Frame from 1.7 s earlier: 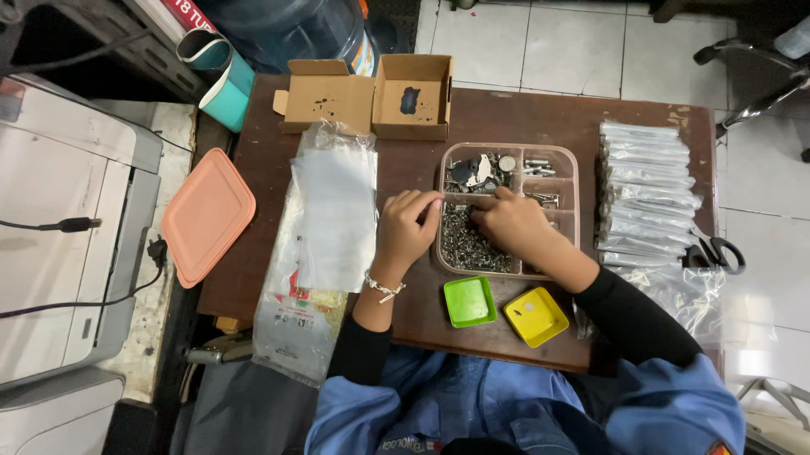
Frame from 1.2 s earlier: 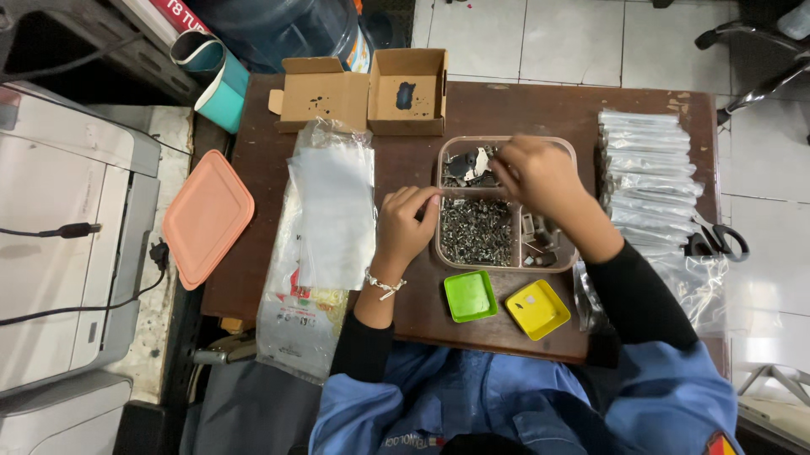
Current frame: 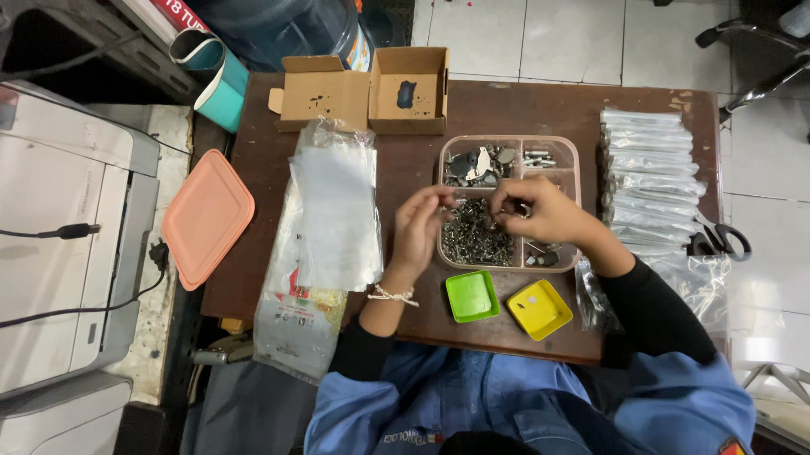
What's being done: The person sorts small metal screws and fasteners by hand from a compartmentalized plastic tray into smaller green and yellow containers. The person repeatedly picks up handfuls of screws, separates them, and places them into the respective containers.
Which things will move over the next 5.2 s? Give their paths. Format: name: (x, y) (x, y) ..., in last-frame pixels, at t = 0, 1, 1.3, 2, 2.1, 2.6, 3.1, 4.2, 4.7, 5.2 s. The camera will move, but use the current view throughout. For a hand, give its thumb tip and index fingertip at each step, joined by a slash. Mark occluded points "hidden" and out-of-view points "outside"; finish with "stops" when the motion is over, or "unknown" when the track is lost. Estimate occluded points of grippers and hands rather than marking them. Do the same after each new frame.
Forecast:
handful of small metal screws: (519, 209) (418, 236) (430, 234) (443, 239) (444, 240) (444, 239) (444, 235) (424, 229) (425, 227) (438, 232)
left hand: (435, 199)/(450, 190) (400, 194)/(416, 187) (406, 191)/(434, 181) (430, 195)/(464, 183) (428, 194)/(466, 182) (425, 195)/(453, 198) (416, 187)/(465, 178) (411, 197)/(422, 180) (406, 196)/(421, 183) (403, 187)/(452, 169)
right hand: (497, 223)/(491, 216) (495, 244)/(483, 229) (485, 237)/(488, 236) (453, 222)/(442, 222) (452, 221)/(441, 221) (452, 216)/(445, 214) (454, 231)/(443, 222) (488, 216)/(478, 212) (480, 242)/(468, 243) (443, 217)/(433, 218)

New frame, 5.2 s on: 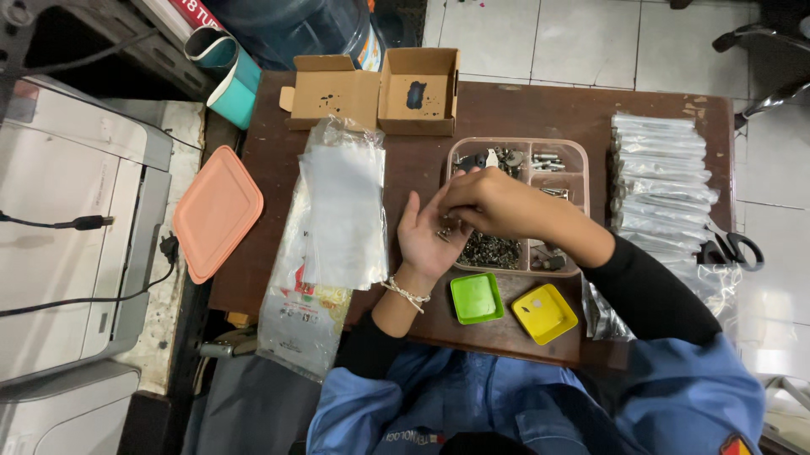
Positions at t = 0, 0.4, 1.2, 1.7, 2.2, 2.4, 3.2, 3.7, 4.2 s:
small yellow square container: (544, 313) (544, 313) (544, 313) (544, 313) (544, 313) (544, 313) (544, 313) (540, 314) (529, 290)
handful of small metal screws: (444, 231) (449, 231) (448, 230) (445, 230) (438, 228) (446, 241) (482, 298) stops
left hand: (411, 185)/(460, 168) (415, 195)/(453, 189) (421, 199)/(445, 202) (420, 193)/(460, 176) (418, 194)/(442, 202) (450, 241)/(477, 275) (470, 295)/(503, 287) (475, 335)/(467, 311) (459, 316)/(463, 313)
right hand: (450, 216)/(440, 217) (460, 198)/(453, 199) (447, 207)/(442, 209) (477, 188)/(455, 192) (482, 251)/(477, 250) (495, 235)/(488, 230) (512, 284)/(512, 279) (548, 337)/(541, 307) (523, 317)/(517, 315)

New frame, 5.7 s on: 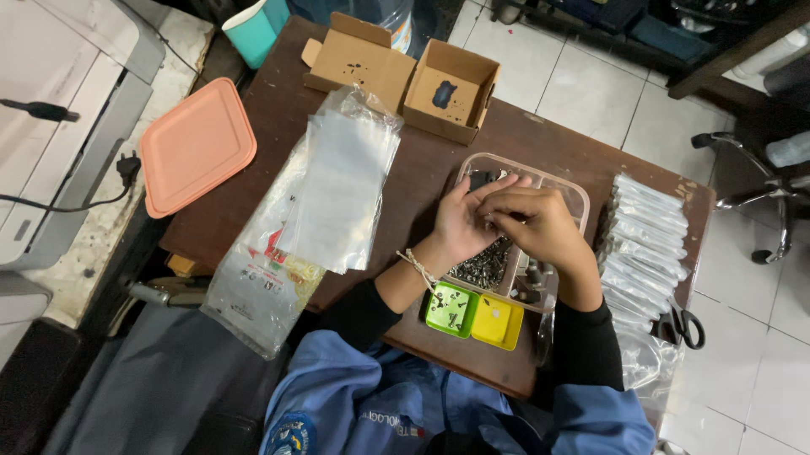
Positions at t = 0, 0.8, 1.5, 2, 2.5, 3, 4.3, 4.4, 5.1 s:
handful of small metal screws: (487, 221) (483, 215) (482, 216) (478, 212) (476, 207) (464, 197) (477, 207) stops
left hand: (467, 175)/(516, 174) (466, 171)/(510, 169) (474, 181)/(499, 181) (465, 175)/(504, 165) (462, 172)/(501, 161) (450, 167)/(482, 151) (457, 169)/(505, 159) stops
right hand: (491, 217)/(484, 215) (498, 203)/(493, 200) (499, 196)/(492, 185) (487, 228)/(486, 218) (504, 222)/(503, 215) (570, 216)/(560, 214) (521, 216)/(494, 201) (520, 212)/(494, 196) (513, 219)/(479, 199)

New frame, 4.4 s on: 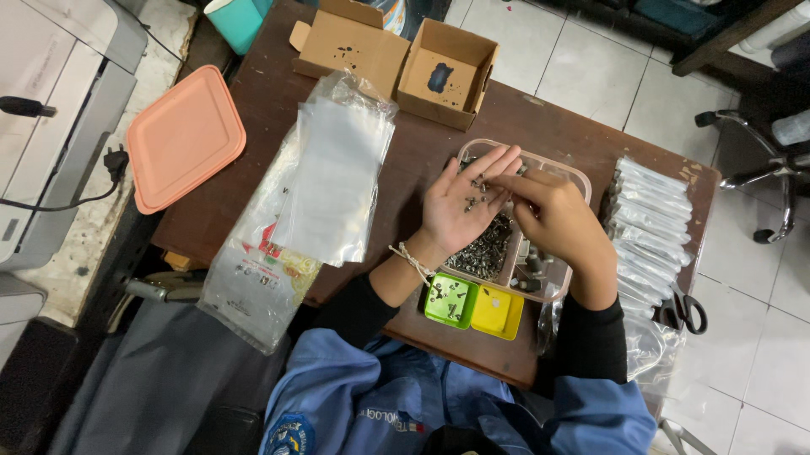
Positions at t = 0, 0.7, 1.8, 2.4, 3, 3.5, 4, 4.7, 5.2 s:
handful of small metal screws: hidden hidden hidden hidden hidden hidden hidden (491, 243) (489, 215)
left hand: (453, 157)/(503, 146) (454, 158)/(504, 150) (450, 157)/(503, 147) (453, 214)/(448, 257) (479, 307)/(515, 297) (444, 300)/(461, 303) (429, 271)/(442, 259) (429, 256)/(444, 246) (478, 189)/(487, 203)
right hand: (518, 201)/(492, 185) (511, 208)/(476, 188) (506, 222)/(474, 209) (466, 237)/(469, 234) (468, 239)/(463, 225) (506, 282)/(498, 276) (470, 270)/(451, 250) (491, 256)/(481, 252) (495, 222)/(485, 209)

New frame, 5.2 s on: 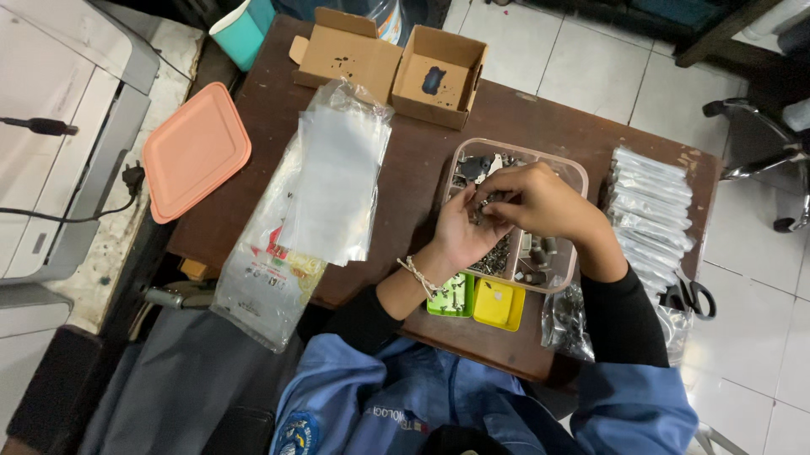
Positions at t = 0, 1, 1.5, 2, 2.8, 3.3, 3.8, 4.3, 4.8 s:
handful of small metal screws: (482, 209) (484, 208) (484, 207) (484, 208) (482, 208) (482, 210) (481, 210) (479, 214) (481, 225)
left hand: (472, 185)/(482, 198) (464, 179)/(493, 180) (465, 179)/(490, 181) (485, 205)/(497, 179) (471, 184)/(482, 192) (472, 182)/(485, 194) (472, 179)/(483, 191) (471, 181)/(480, 195) (490, 221)/(505, 180)
right hand: (486, 213)/(475, 201) (499, 199)/(490, 189) (503, 198)/(496, 187) (501, 197)/(493, 189) (492, 204)/(484, 195) (500, 200)/(491, 192) (494, 204)/(489, 194) (490, 207)/(479, 198) (514, 200)/(505, 192)

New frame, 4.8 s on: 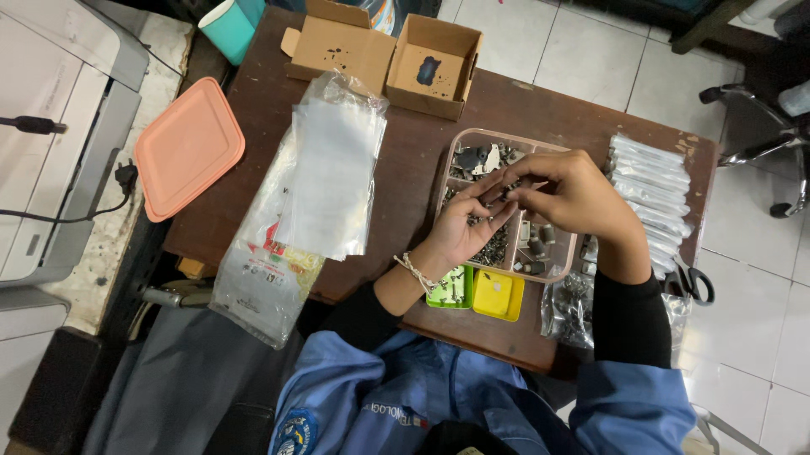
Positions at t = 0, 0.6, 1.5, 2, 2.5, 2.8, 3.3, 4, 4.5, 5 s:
handful of small metal screws: (478, 217) (455, 243) hidden hidden hidden hidden hidden hidden hidden hidden
handful of small metal screws: hidden (521, 201) (520, 223) (466, 251) (463, 260) (465, 251) (468, 254) (465, 255) (465, 250) hidden
left hand: (488, 213)/(502, 171) (472, 238)/(493, 205) (463, 295)/(477, 298) (459, 218)/(465, 233) (461, 225)/(473, 228) (456, 222)/(481, 211) (473, 236)/(491, 212) (478, 232)/(492, 211) (460, 225)/(480, 214) (462, 231)/(495, 215)
right hand: (512, 191)/(503, 183) (527, 203)/(518, 195) (519, 230)/(511, 221) (475, 247)/(462, 240) (481, 228)/(470, 220) (487, 220)/(478, 219) (503, 221)/(494, 220) (507, 220)/(498, 219) (495, 240)/(483, 234) (469, 279)/(464, 266)

